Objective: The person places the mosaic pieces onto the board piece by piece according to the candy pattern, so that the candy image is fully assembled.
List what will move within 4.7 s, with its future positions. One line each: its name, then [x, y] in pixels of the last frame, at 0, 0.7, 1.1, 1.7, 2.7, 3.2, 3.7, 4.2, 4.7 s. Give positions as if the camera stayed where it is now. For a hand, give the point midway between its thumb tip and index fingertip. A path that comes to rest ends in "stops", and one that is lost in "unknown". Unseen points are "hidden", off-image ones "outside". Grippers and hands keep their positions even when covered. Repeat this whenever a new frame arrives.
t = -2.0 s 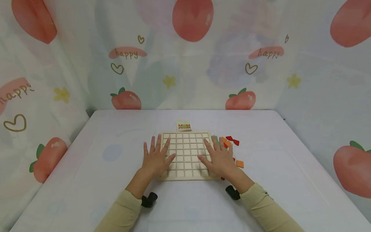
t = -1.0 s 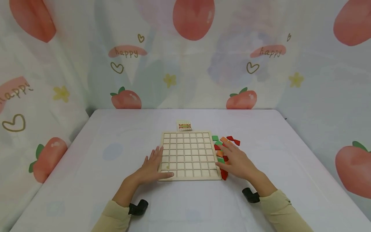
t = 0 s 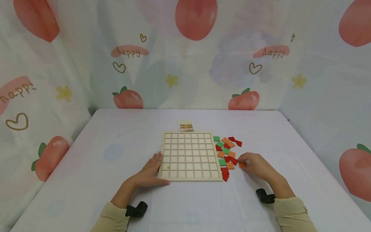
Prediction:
orange square tile: [242, 165] [242, 164] [236, 160] [228, 155] [215, 154] [213, 154] stops
right hand: [245, 165] [246, 164] [240, 160] [229, 158] [219, 155] [217, 154] stops

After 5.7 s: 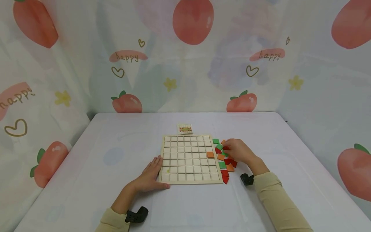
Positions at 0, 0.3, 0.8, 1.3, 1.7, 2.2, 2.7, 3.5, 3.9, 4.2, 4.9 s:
red quarter-circle tile: hidden hidden [239, 145] [239, 147] [239, 147] [239, 148] [233, 148] [224, 147] [219, 147] [216, 147] [211, 148]
right hand: [229, 149] [235, 148] [241, 146] [243, 148] [243, 148] [244, 149] [238, 148] [229, 147] [224, 148] [221, 148] [216, 149]

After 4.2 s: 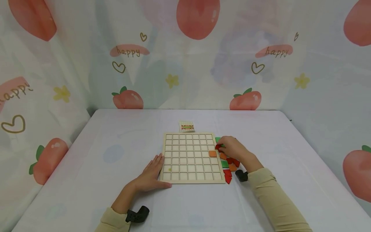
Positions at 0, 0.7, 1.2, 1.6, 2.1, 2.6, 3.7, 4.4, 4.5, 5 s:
right hand: [224, 148] [218, 149] [217, 149] [217, 149] [217, 148] [224, 145] [237, 141] stops

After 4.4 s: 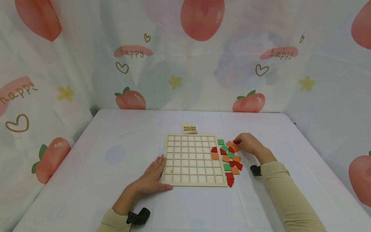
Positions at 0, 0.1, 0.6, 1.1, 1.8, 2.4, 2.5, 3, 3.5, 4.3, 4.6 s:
red quarter-circle tile: [237, 142] [237, 142] [237, 142] [235, 143] [229, 148] [224, 154] [222, 155] [217, 159] stops
right hand: [242, 144] [242, 144] [242, 143] [239, 145] [233, 150] [228, 156] [227, 158] [223, 163] stops

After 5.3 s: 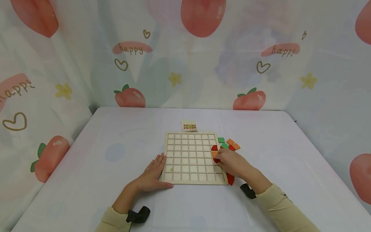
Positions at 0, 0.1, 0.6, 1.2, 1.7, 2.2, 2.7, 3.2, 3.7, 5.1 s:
green square tile: [230, 153] [230, 153] [230, 153] [230, 152] [232, 154] [232, 153] [225, 153] [217, 153] [211, 154] [207, 155]
right hand: [224, 164] [226, 163] [231, 155] [233, 154] [235, 157] [235, 156] [229, 154] [222, 155] [217, 155] [213, 156]

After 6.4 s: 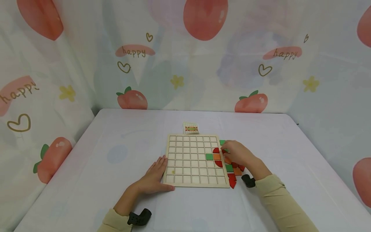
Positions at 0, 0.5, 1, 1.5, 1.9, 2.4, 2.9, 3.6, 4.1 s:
red pointed tile: [233, 150] [233, 150] [233, 150] [233, 151] [234, 151] [234, 151] [228, 149] [219, 148] [213, 149]
right hand: [228, 152] [233, 151] [236, 151] [237, 152] [237, 153] [237, 152] [231, 150] [222, 149] [216, 152]

